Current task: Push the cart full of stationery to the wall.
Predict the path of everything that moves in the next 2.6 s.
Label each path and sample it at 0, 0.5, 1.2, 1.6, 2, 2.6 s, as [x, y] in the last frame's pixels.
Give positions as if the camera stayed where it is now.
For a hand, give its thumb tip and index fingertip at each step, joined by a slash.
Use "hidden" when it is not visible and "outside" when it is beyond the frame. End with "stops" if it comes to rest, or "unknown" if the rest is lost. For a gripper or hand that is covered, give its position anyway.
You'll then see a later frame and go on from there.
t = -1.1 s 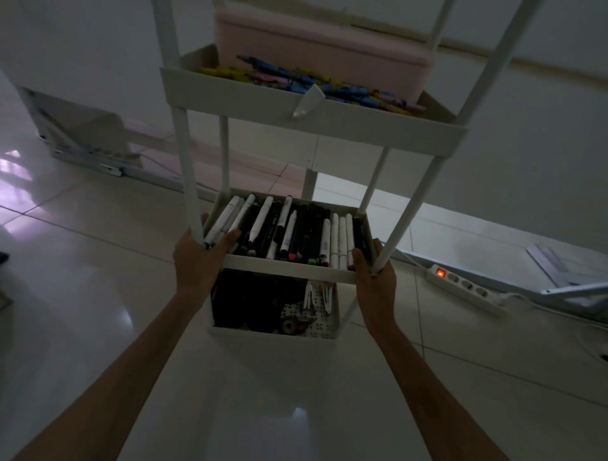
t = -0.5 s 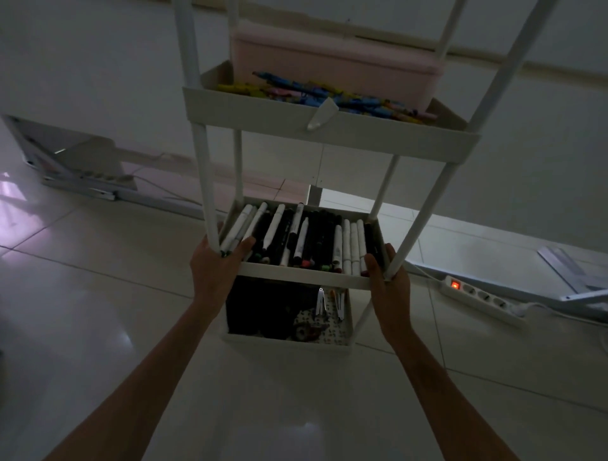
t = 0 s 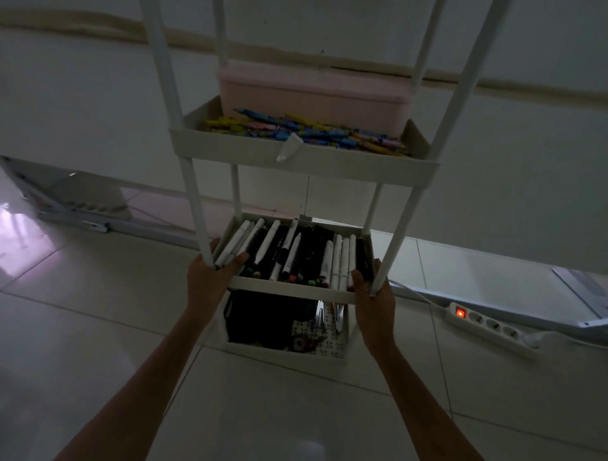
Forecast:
white four-tier stationery cart: [296, 209] [304, 195] [307, 169] [316, 28] outside outside
left hand: [248, 255]/[230, 244] [258, 234]/[234, 220] [247, 221]/[226, 210] outside outside outside
right hand: [355, 272]/[359, 268] [354, 256]/[360, 254] [365, 218]/[384, 216] outside outside outside

